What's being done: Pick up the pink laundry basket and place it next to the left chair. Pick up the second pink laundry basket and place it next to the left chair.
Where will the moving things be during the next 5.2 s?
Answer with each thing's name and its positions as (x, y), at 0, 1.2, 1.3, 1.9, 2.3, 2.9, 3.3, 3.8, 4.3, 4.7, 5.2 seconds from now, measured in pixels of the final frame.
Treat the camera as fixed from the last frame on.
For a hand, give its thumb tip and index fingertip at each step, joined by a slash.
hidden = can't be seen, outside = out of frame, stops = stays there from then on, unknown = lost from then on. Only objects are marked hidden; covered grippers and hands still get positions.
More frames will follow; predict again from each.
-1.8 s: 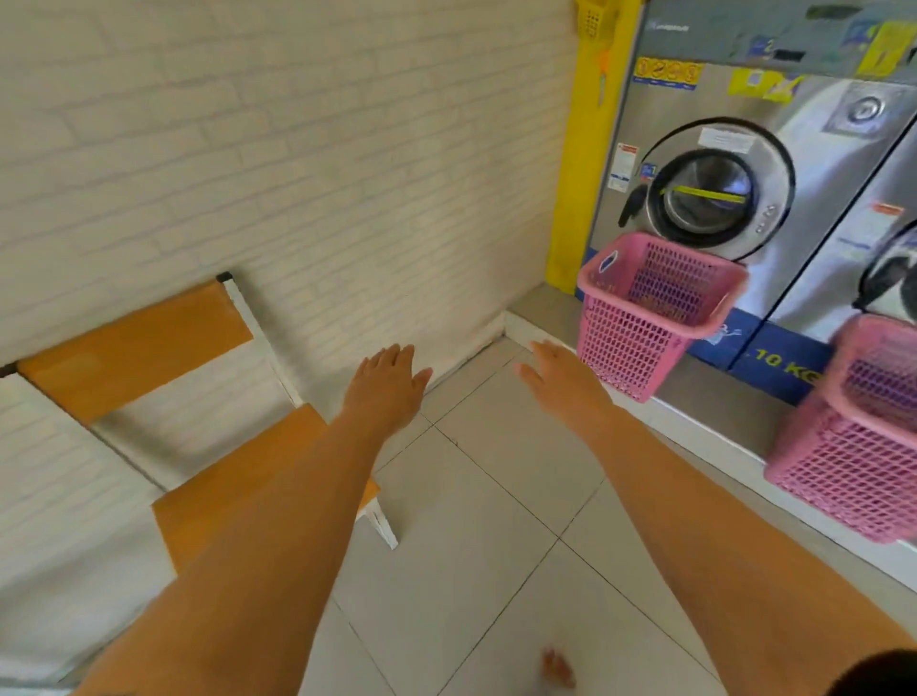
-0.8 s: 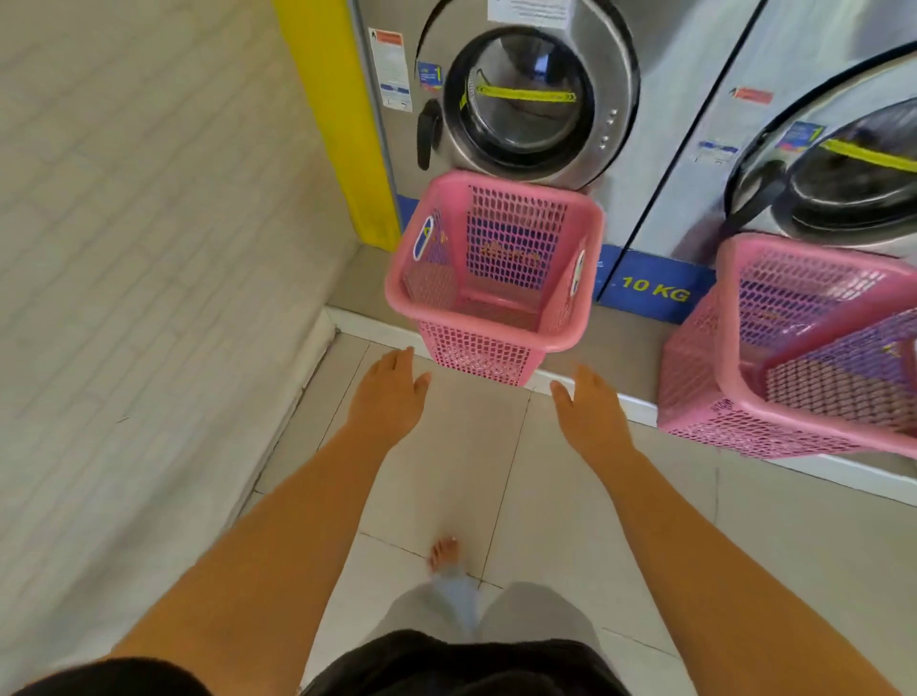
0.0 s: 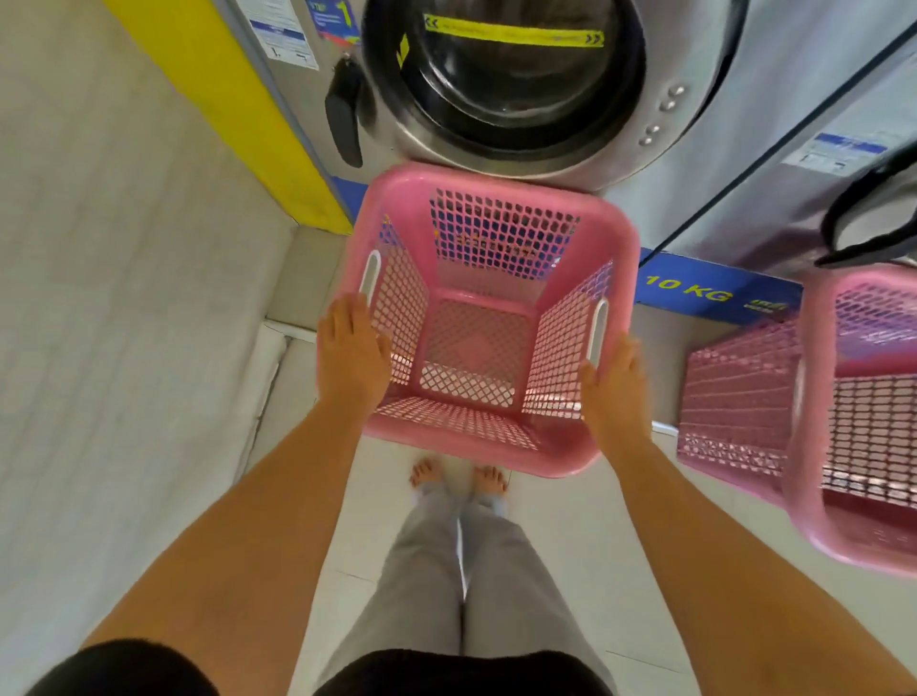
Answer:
pink laundry basket: (487, 323) (439, 362) (421, 372) (271, 536) (230, 634) (251, 636) (253, 623) (253, 619) (205, 625) stops
left hand: (382, 338)/(356, 303) (271, 383)/(259, 336) (240, 421)/(223, 374) outside outside outside outside outside outside outside outside/(381, 651)
right hand: (584, 366)/(622, 342) (558, 340)/(568, 282) (533, 345)/(536, 287) (268, 532)/(241, 483) (151, 648)/(113, 614) (170, 635)/(133, 616) (173, 625)/(144, 605) (175, 637)/(142, 613) (194, 683)/(193, 638) (291, 656)/(299, 600) (622, 634)/(628, 576)

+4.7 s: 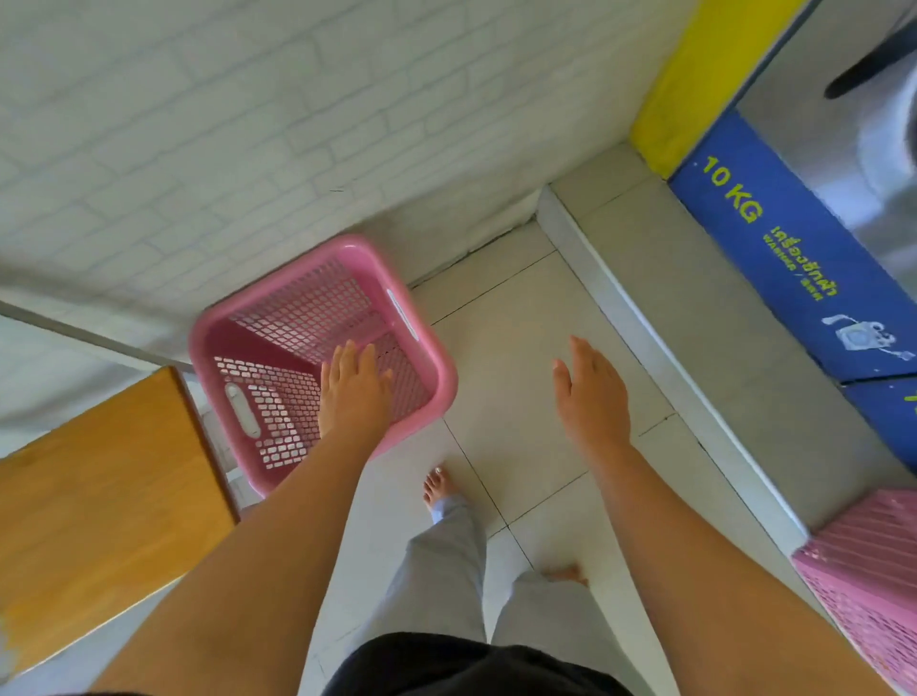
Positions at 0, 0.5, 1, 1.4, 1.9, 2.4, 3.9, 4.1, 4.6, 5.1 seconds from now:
pink laundry basket: (867, 574) (867, 574) (867, 574) (867, 574) (867, 574) outside (726, 517) (644, 485) (392, 380) (309, 381)
left hand: (382, 370)/(366, 345) (674, 454)/(650, 406) outside outside outside outside (744, 676)/(761, 616) outside/(589, 659) outside outside
right hand: (561, 363)/(577, 340) (879, 546)/(888, 522) outside outside outside outside outside outside (765, 486)/(791, 409) (472, 350)/(454, 286)

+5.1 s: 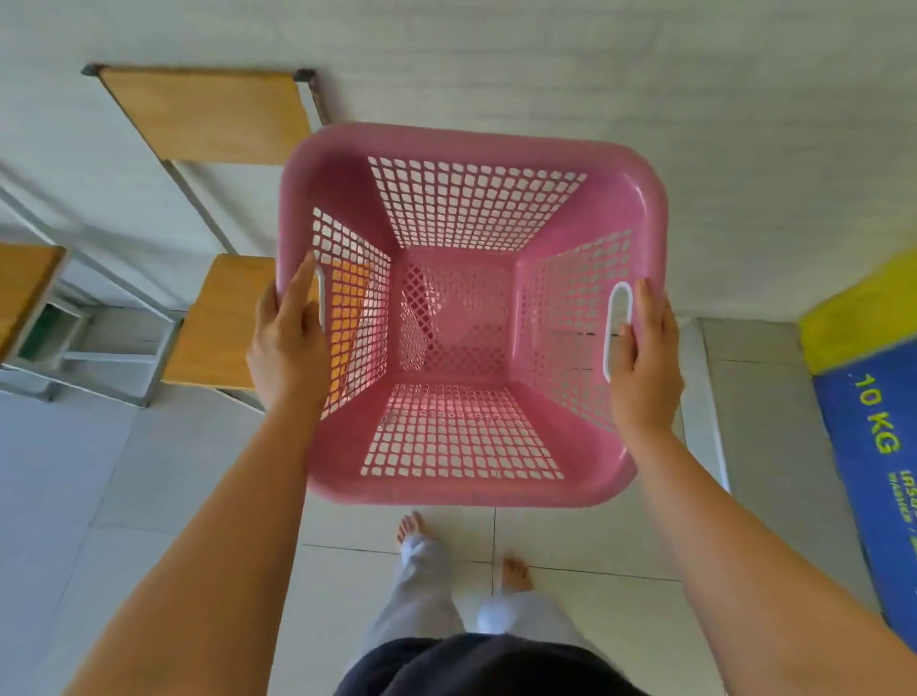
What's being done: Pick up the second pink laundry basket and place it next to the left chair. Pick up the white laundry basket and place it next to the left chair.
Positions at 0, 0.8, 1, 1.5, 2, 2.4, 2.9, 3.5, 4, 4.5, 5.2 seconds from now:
pink laundry basket: (470, 316) (456, 304) (459, 318) (457, 329) stops
left hand: (306, 308)/(304, 259) (361, 268)/(367, 242) (374, 283)/(379, 262) (389, 305)/(385, 286) (409, 316)/(400, 296) (413, 351)/(413, 325) (549, 475)/(552, 447) outside outside outside outside
right hand: (629, 323)/(646, 279) (553, 282)/(558, 256) (546, 296)/(549, 272) (526, 326)/(541, 300) (527, 341)/(547, 319) (535, 419)/(567, 399) (661, 631)/(711, 629) outside outside unknown

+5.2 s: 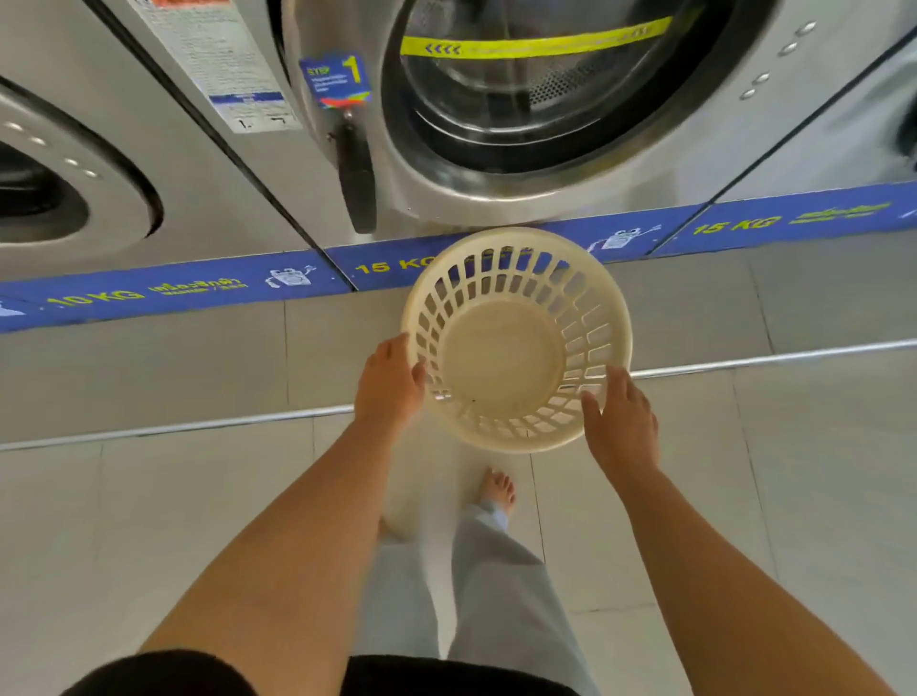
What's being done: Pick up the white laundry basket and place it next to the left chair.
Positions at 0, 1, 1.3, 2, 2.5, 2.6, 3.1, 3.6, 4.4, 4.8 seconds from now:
round white laundry basket: (514, 340) (513, 342) (496, 363) (240, 539) outside outside outside outside outside outside
left hand: (419, 363)/(405, 337) (415, 337)/(415, 309) (388, 358)/(388, 326) (37, 625)/outside outside outside outside outside outside outside
right hand: (586, 394)/(609, 369) (616, 332)/(623, 295) (607, 351)/(612, 312) (367, 472)/(342, 419) (16, 570)/outside outside outside outside outside outside

